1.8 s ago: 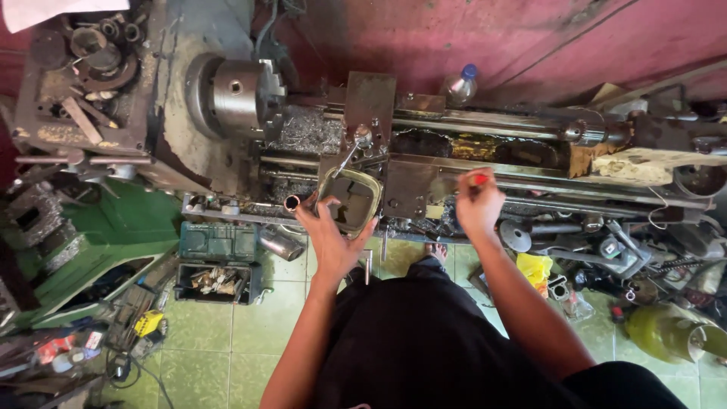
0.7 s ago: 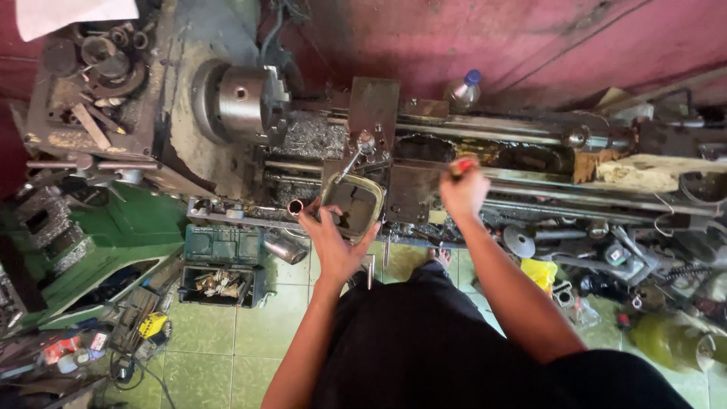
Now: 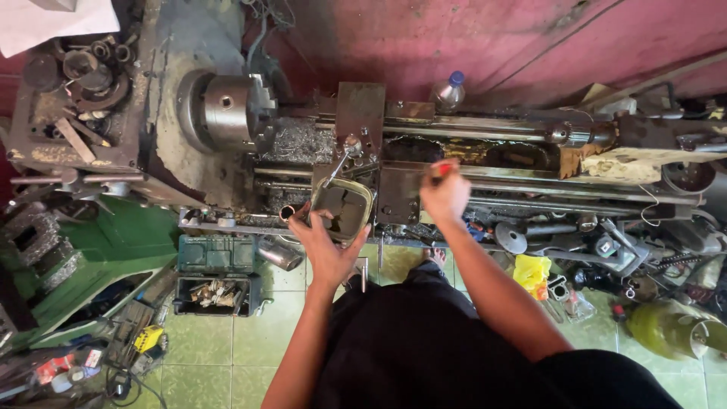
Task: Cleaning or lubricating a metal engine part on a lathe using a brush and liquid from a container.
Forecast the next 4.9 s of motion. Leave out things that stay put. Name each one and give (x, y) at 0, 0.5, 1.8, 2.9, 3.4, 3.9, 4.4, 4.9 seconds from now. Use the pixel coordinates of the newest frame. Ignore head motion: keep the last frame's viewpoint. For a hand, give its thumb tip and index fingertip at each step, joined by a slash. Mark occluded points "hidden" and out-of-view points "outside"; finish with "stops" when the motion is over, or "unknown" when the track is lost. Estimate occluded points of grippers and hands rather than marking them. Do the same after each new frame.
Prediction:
square plastic container: (342, 210) (341, 209) (341, 209) (321, 218) stops
paintbrush with red-tipped handle: (436, 176) (469, 184) (399, 238) (438, 220) (425, 201) (396, 209) (425, 195) (407, 196)
left hand: (366, 232)/(328, 223) (366, 231)/(329, 223) (367, 233)/(329, 223) (349, 237)/(300, 226) stops
right hand: (426, 171)/(430, 170) (461, 173)/(464, 175) (397, 250)/(389, 247) (434, 216)/(432, 219) (411, 194)/(411, 195) (390, 210)/(387, 208) (415, 192)/(414, 191) (405, 199)/(401, 201)

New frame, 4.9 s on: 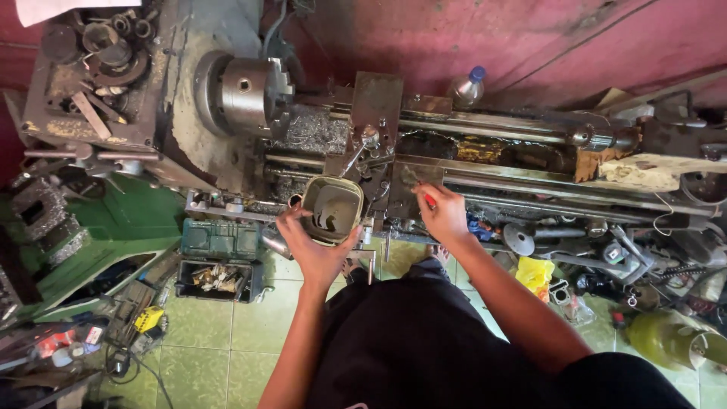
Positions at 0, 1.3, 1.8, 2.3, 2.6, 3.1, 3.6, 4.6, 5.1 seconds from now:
paintbrush with red-tipped handle: (420, 191) (424, 200) (412, 213) (411, 216) (407, 222) (406, 215) (414, 193) (426, 178) (422, 155)
right hand: (418, 194)/(413, 195) (413, 197)/(411, 198) (413, 212)/(405, 213) (417, 224)/(411, 221) (412, 233)/(406, 229) (409, 226)/(403, 223) (428, 196)/(412, 196) (412, 186)/(413, 188) (419, 157)/(413, 157)

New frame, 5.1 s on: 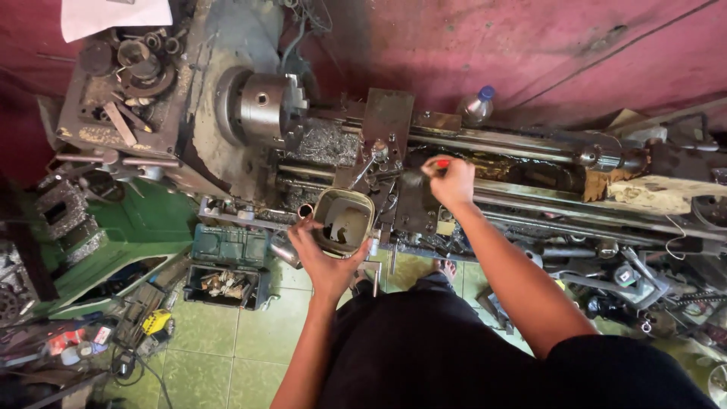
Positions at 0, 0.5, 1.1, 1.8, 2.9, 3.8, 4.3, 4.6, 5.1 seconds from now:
square plastic container: (343, 222) (342, 222) (343, 222) (358, 219) (360, 219) (359, 216) (361, 218) (357, 218) (363, 216)
paintbrush with red-tipped handle: (431, 169) (436, 170) (443, 178) (440, 191) (437, 185) (458, 187) (441, 176) (461, 180) (480, 195)
left hand: (371, 240)/(320, 229) (369, 240)/(318, 229) (368, 241)/(319, 231) (384, 239)/(334, 225) (383, 240)/(338, 225) (383, 238)/(338, 225) (384, 240)/(338, 224) (381, 240)/(334, 226) (387, 237)/(341, 222)
right hand: (427, 171)/(421, 171) (425, 172)/(425, 172) (427, 184)/(427, 177) (427, 190)/(423, 193) (425, 187)/(426, 184) (449, 194)/(451, 194) (431, 173)/(431, 174) (460, 183)/(455, 184) (465, 190)/(464, 191)

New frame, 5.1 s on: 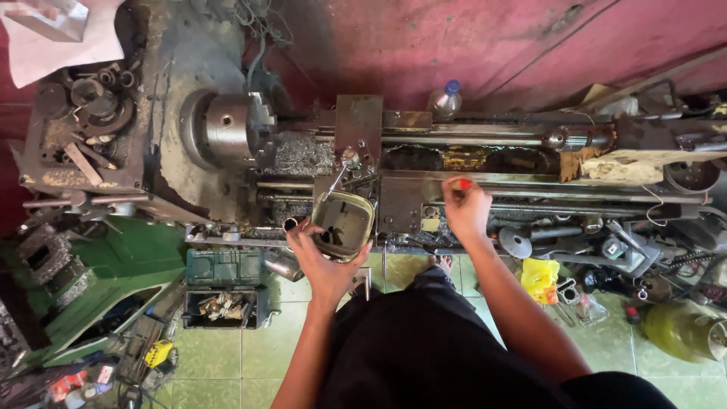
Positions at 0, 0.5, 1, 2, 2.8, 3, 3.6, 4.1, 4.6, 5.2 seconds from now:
square plastic container: (342, 225) (338, 225) (339, 225) (331, 233) (332, 234) (331, 235) (334, 229) (330, 228) (325, 229) (330, 225)
paintbrush with red-tipped handle: (458, 189) (446, 198) (419, 192) (410, 165) (402, 191) (416, 183) (411, 210) (406, 207) (394, 202) (398, 178)
left hand: (368, 244)/(320, 234) (366, 244)/(316, 235) (368, 243)/(318, 235) (360, 251)/(309, 245) (361, 251)/(310, 245) (362, 252)/(309, 245) (362, 248)/(312, 239) (358, 247)/(308, 239) (355, 247)/(303, 241) (360, 242)/(309, 238)
right hand: (443, 185)/(442, 186) (431, 204)/(432, 206) (413, 200)/(414, 201) (399, 167)/(401, 168) (391, 203)/(392, 195) (405, 186)/(403, 187) (414, 213)/(406, 209) (401, 220)/(404, 218) (392, 209)/(390, 209) (395, 178)/(392, 178)

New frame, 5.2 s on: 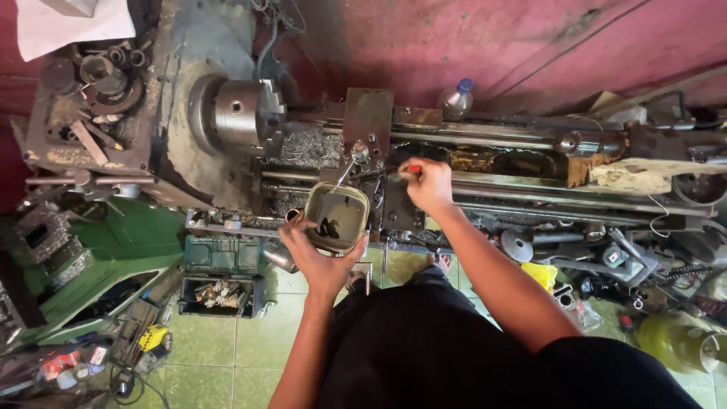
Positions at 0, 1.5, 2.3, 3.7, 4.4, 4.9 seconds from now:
square plastic container: (336, 217) (335, 221) (345, 222) (339, 226) (353, 223) (355, 224)
paintbrush with red-tipped handle: (406, 174) (454, 183) (422, 202) (416, 158) (426, 187) (374, 211)
left hand: (366, 236)/(314, 229) (364, 240)/(312, 231) (372, 242)/(323, 231) (366, 245)/(316, 236) (371, 247)/(335, 229) (375, 249)/(339, 222)
right hand: (402, 173)/(399, 174) (438, 185)/(444, 183) (413, 210)/(417, 202) (403, 163)/(409, 160) (420, 183)/(428, 184) (372, 213)/(371, 212)

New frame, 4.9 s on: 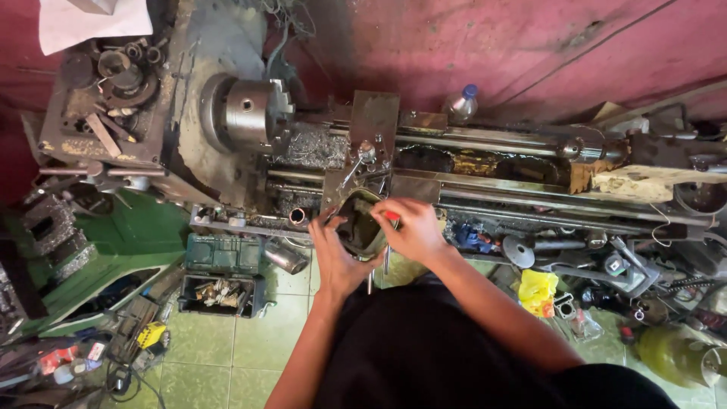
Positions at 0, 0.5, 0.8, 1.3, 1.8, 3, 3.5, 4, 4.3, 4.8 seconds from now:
square plastic container: (359, 225) (346, 224) (344, 225) (339, 220) (341, 220) stops
paintbrush with red-tipped handle: (378, 212) (428, 190) (425, 177) (436, 169) (432, 176) (415, 187) (422, 188) (412, 196) (423, 190) (421, 196)
left hand: (378, 250)/(344, 223) (372, 245)/(324, 221) (368, 245)/(319, 223) (362, 242)/(314, 219) (360, 242)/(321, 223) (364, 250)/(313, 198) stops
right hand: (377, 214)/(375, 214) (416, 194)/(419, 196) (411, 177)/(414, 177) (423, 164)/(424, 168) (417, 174)/(421, 175) (406, 190)/(408, 188) (411, 191)/(410, 186) (405, 209)/(401, 203) (409, 197)/(405, 196) (408, 200)/(410, 198)

